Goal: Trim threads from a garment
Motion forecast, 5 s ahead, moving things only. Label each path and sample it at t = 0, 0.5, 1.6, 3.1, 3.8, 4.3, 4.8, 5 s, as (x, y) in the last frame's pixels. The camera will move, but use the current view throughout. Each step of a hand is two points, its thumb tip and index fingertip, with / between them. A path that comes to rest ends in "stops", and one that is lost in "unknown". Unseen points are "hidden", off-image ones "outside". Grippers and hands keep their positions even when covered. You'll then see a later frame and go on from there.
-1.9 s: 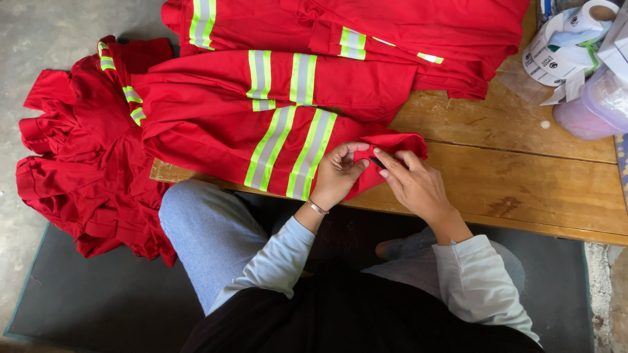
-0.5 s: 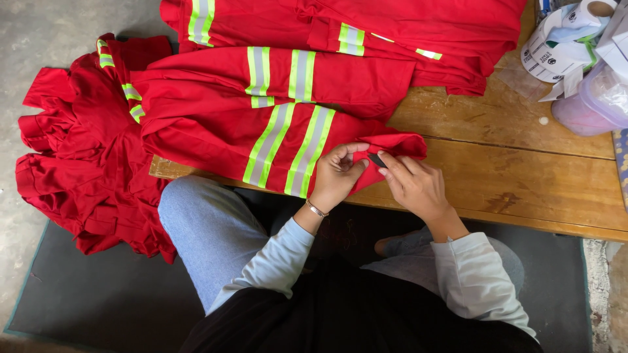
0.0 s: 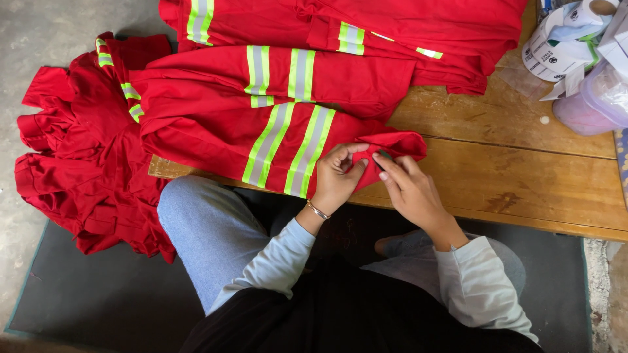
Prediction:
thread snips with red and green handles: (389, 160) (389, 162) (389, 163) (388, 163) (385, 162) (384, 174) (382, 171) (400, 173)
right hand: (384, 173)/(375, 157) (381, 175)/(370, 161) (383, 176)/(375, 162) (379, 176)/(372, 161) (379, 174)/(376, 153) (379, 177)/(377, 157) (380, 177)/(375, 163) (385, 176)/(391, 153)

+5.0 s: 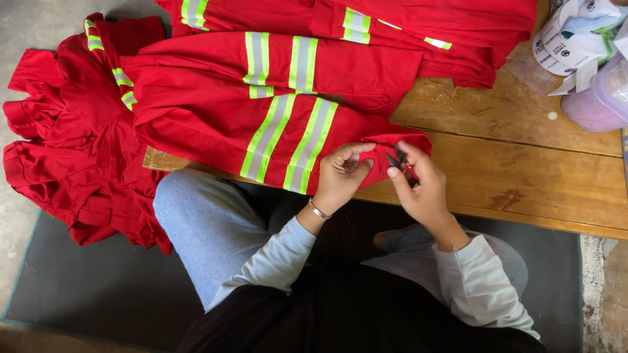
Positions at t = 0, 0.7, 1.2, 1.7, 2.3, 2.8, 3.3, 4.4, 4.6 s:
thread snips with red and green handles: (404, 167) (399, 171) (371, 209) (399, 180) (397, 174) (448, 147) (432, 147) (397, 176) (403, 172)
left hand: (373, 161)/(374, 143) (371, 170)/(376, 155) (362, 159)/(364, 148) (367, 165)/(366, 144) (366, 178)/(351, 144) (367, 174)/(355, 140) (376, 178)/(377, 148) (376, 180)/(373, 157) (375, 181)/(373, 157)
right hand: (388, 169)/(396, 146) (382, 177)/(387, 166) (372, 195)/(372, 197) (381, 178)/(382, 173) (389, 168)/(391, 171) (429, 142)/(440, 148) (416, 141)/(418, 137) (383, 174)/(385, 170) (388, 168)/(391, 170)

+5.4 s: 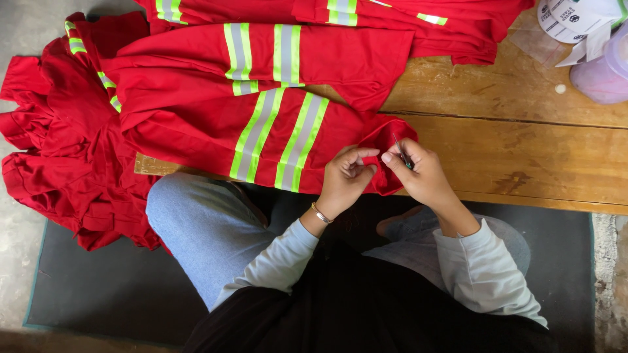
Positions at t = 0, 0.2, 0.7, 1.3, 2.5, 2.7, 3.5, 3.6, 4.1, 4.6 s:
thread snips with red and green handles: (404, 157) (401, 159) (403, 159) (404, 169) (392, 161) (424, 149) (402, 145) (406, 149) (376, 178) (385, 159)
left hand: (375, 168)/(377, 149) (381, 166)/(379, 157) (386, 171)/(385, 162) (367, 154)/(368, 155) (373, 160)/(373, 159) (367, 156)/(368, 155) (366, 162)/(365, 157) (356, 154)/(358, 152) (353, 153)/(353, 154) (353, 153)/(352, 153)
right hand: (383, 156)/(387, 160) (380, 158)/(384, 163) (383, 155)/(386, 162) (391, 169)/(389, 169) (387, 168)/(399, 160) (399, 152)/(410, 133) (393, 151)/(383, 133) (385, 154)/(379, 130) (364, 172)/(366, 165) (373, 156)/(379, 158)

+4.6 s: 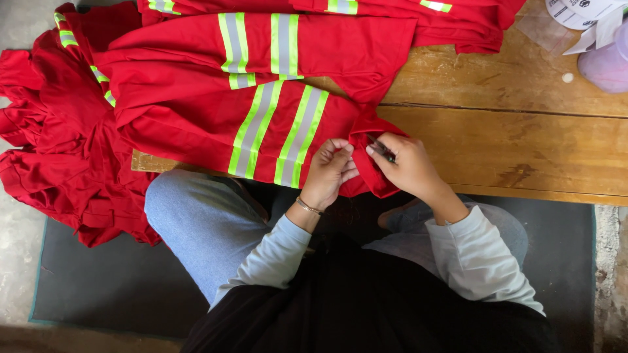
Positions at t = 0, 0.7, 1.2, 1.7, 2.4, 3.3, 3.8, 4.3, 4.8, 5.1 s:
red garment with reflective stripes: (225, 93) (225, 94) (225, 90) (226, 88) (229, 99) (219, 126) (221, 127) (226, 128) (228, 126) (224, 131)
thread snips with red and green handles: (384, 151) (414, 132) (464, 109) (408, 140) (447, 114) (384, 140) (386, 131) (387, 132) (398, 134) (399, 147)
left hand: (350, 145)/(349, 145) (342, 142)/(342, 142) (364, 151)/(362, 150) (372, 94)/(368, 75) (341, 65)/(345, 66) (369, 164)/(349, 132) (341, 153)/(348, 155) (364, 162)/(358, 160) (350, 139)/(348, 144) (335, 138)/(342, 116)
right hand: (371, 147)/(377, 149) (393, 127)/(397, 134) (449, 113)/(459, 113) (396, 145)/(403, 101) (426, 111)/(437, 92) (363, 139)/(368, 139) (370, 133)/(372, 131) (361, 134)/(364, 126) (375, 136)/(384, 131) (384, 131)/(393, 144)

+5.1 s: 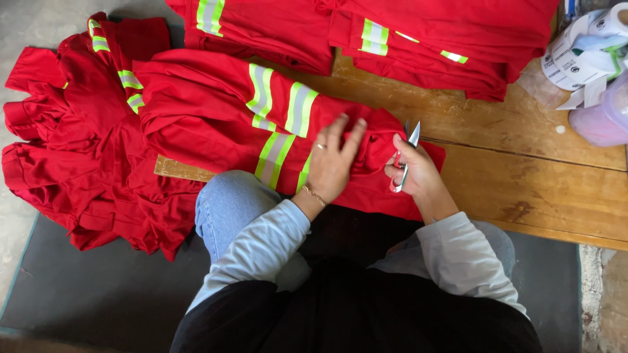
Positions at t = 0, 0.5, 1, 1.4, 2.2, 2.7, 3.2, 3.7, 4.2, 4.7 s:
thread snips with red and green handles: (406, 157) (405, 154) (405, 152) (405, 145) (372, 183) (373, 180) (374, 181) (452, 129) (410, 147) (417, 143)
left hand: (349, 142)/(359, 121) (373, 163)/(370, 158) (363, 155)/(366, 158) (360, 154)/(364, 159) (353, 147)/(358, 151) (355, 149)/(359, 155) (359, 152)/(362, 157) (379, 225)/(376, 224) (379, 219)/(382, 219) (362, 158)/(361, 140)
right hand: (393, 141)/(401, 153) (390, 139)/(398, 153) (388, 139)/(394, 148) (385, 138)/(394, 144) (372, 166)/(356, 177) (370, 163)/(362, 177) (369, 161)/(360, 174) (438, 128)/(433, 128) (389, 152)/(410, 120) (397, 143)/(408, 114)

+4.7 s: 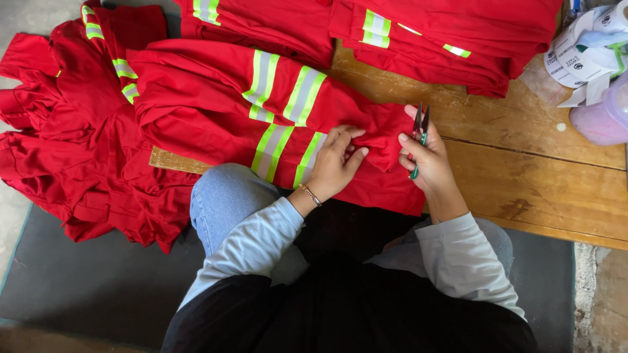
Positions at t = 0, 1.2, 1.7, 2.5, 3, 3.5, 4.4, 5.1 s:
red garment with reflective stripes: (243, 119) (241, 120) (241, 118) (243, 122) (233, 128) stops
thread snips with red and green handles: (419, 137) (405, 143) (388, 155) (390, 157) (409, 163) (411, 155) (410, 160) (412, 154)
left hand: (363, 151)/(363, 133) (357, 141)/(359, 140) (333, 124)/(337, 125) (321, 136)/(324, 129) (307, 95)/(307, 76) (313, 117)/(320, 104) (318, 135)/(310, 129) (307, 102)/(311, 109)
right hand: (399, 137)/(411, 108) (380, 155)/(394, 120) (365, 165)/(380, 125) (382, 156)/(388, 141) (381, 164)/(401, 169) (388, 158)/(392, 149) (383, 165)/(398, 166) (384, 158)/(397, 158)

